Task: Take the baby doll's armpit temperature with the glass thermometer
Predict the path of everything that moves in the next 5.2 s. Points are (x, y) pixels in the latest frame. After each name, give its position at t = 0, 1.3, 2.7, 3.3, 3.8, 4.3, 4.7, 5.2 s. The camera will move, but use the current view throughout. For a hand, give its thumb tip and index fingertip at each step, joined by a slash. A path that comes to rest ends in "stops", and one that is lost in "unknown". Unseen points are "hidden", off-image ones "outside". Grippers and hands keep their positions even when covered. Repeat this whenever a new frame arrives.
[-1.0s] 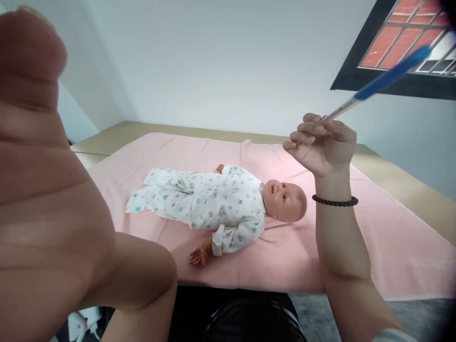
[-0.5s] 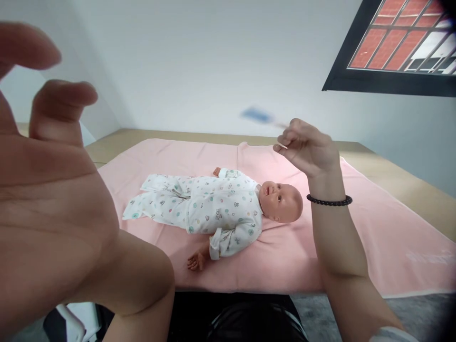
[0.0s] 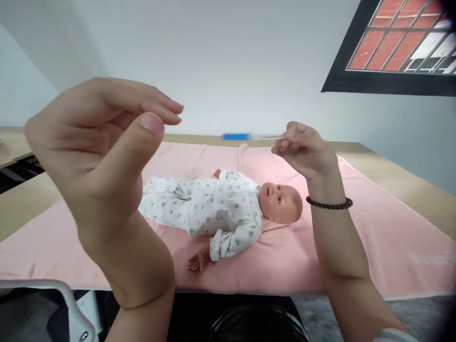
glass thermometer with blue end: (256, 138) (244, 135) (242, 137) (239, 137) (239, 140) stops
left hand: (165, 127)/(180, 115) (212, 142)/(222, 128) (209, 144)/(217, 121) (205, 149)/(218, 130) (208, 152)/(219, 133) (206, 154)/(220, 134) (211, 155)/(221, 135) (211, 156)/(220, 133)
right hand: (285, 135)/(291, 143) (289, 135)/(299, 140) (295, 133)/(299, 146) (282, 145)/(298, 139) stops

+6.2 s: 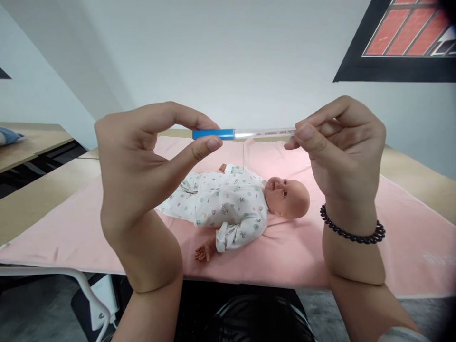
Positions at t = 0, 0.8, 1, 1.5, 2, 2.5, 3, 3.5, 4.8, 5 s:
glass thermometer with blue end: (247, 134) (250, 142) (252, 144) (276, 171) (268, 170) hidden hidden hidden hidden hidden
white patterned baby onesie: (213, 201) (213, 201) (213, 201) (213, 201) (224, 204) (223, 204) (225, 204) (223, 202) (216, 202) (216, 202)
left hand: (212, 145)/(223, 126) (218, 132)/(216, 157) (233, 139)/(223, 152) (254, 186)/(253, 185) (255, 186)/(255, 187) (250, 180)/(249, 185) (246, 179)/(246, 186) (246, 187)/(250, 186) (231, 185)/(233, 185) (229, 183)/(231, 183)
right hand: (292, 132)/(308, 134) (290, 132)/(296, 141) (275, 147)/(272, 147) (284, 170)/(284, 170) (271, 172)/(262, 169) (264, 187)/(270, 187) (272, 186)/(272, 182) (271, 180)/(270, 179) (247, 188)/(242, 189) (247, 187)/(243, 188)

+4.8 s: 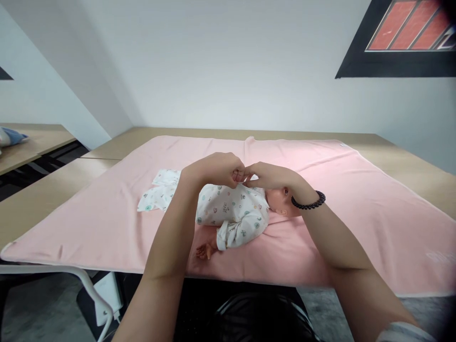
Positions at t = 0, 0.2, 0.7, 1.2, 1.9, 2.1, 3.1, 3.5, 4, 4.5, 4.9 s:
white patterned baby onesie: (216, 200) (215, 201) (213, 200) (211, 201) (206, 203) (205, 203) (199, 206) (206, 204) (198, 206) stops
left hand: (232, 183)/(233, 184) (230, 181)/(231, 181) (228, 178)/(228, 181) (228, 177)/(228, 183) (226, 178)/(226, 183) (225, 177)/(226, 181) (229, 190)/(230, 193) (219, 185)/(225, 180) (220, 187)/(222, 185) (219, 185)/(220, 184) (219, 183)/(219, 180)
right hand: (247, 186)/(243, 187) (248, 186)/(244, 187) (246, 185)/(244, 186) (247, 184)/(244, 186) (243, 182)/(242, 185) (243, 182)/(242, 185) (244, 175)/(246, 174) (244, 172)/(245, 173) (243, 173)/(238, 170) (234, 185)/(225, 186) (234, 182)/(235, 186)

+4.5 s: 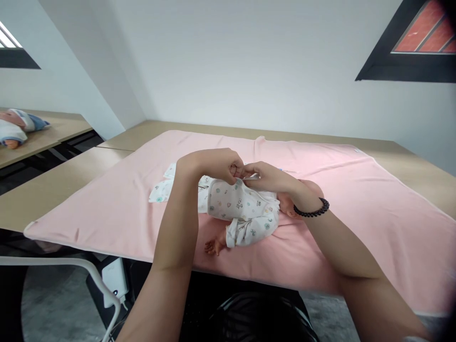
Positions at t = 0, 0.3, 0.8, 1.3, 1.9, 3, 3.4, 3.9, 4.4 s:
white patterned baby onesie: (222, 199) (222, 198) (222, 199) (221, 205) (222, 201) (222, 200) (222, 200) (222, 199) (227, 214)
left hand: (232, 182)/(233, 181) (232, 180)/(233, 176) (231, 185)/(230, 186) (234, 201)/(237, 204) (243, 186)/(230, 190) (240, 189)/(230, 180) (227, 191)/(227, 189) (229, 185)/(228, 184) (230, 206)/(232, 209)
right hand: (246, 183)/(238, 183) (246, 180)/(247, 184) (245, 189)/(240, 189) unknown

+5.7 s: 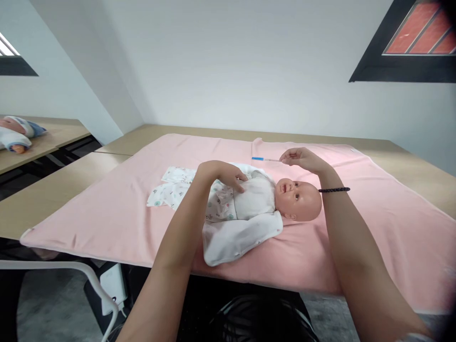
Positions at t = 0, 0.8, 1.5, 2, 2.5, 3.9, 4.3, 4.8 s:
glass thermometer with blue end: (267, 160) (266, 174) (267, 174) hidden hidden hidden hidden hidden
white patterned baby onesie: (221, 204) (221, 204) (221, 204) (220, 201) (218, 200) (217, 199) (216, 201) (217, 191)
left hand: (245, 193)/(247, 184) (243, 196)/(247, 183) (245, 194)/(246, 184) (240, 161)/(233, 162) (231, 163)/(230, 153) (222, 167)/(222, 165) (202, 182)/(206, 184) (228, 230)/(228, 228)
right hand: (282, 162)/(282, 162) (276, 177)/(269, 174) (275, 177)/(267, 177) (276, 175)/(267, 172) (277, 175)/(264, 171) (268, 191)/(266, 193) (265, 197)/(269, 201) (268, 227)/(264, 219)

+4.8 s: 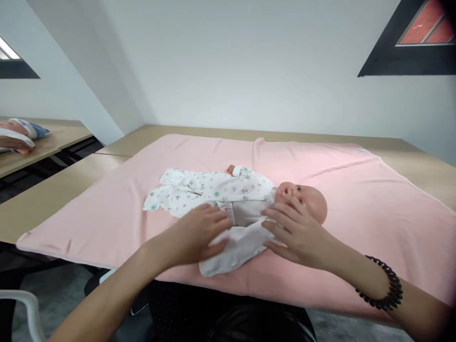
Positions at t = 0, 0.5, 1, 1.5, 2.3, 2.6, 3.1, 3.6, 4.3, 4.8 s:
white patterned baby onesie: (215, 195) (215, 201) (219, 201) (211, 193) (215, 199) (214, 199) (213, 199) (213, 199) (204, 195) (203, 193)
left hand: (225, 239)/(225, 236) (212, 266)/(231, 247) (204, 213)/(209, 209) (257, 202)/(259, 186) (265, 200)/(268, 197) (265, 200)/(269, 196) (260, 199)/(267, 198) (260, 200)/(264, 198) (241, 188)/(245, 190) (238, 196)/(245, 200)
right hand: (268, 236)/(264, 227) (279, 235)/(272, 236) (276, 197)/(276, 198) (274, 197)/(275, 200) (277, 198)/(273, 199) (277, 198)/(272, 199) (276, 199)/(272, 198) (276, 200)/(272, 199) (266, 204)/(263, 189) (250, 228)/(244, 211)

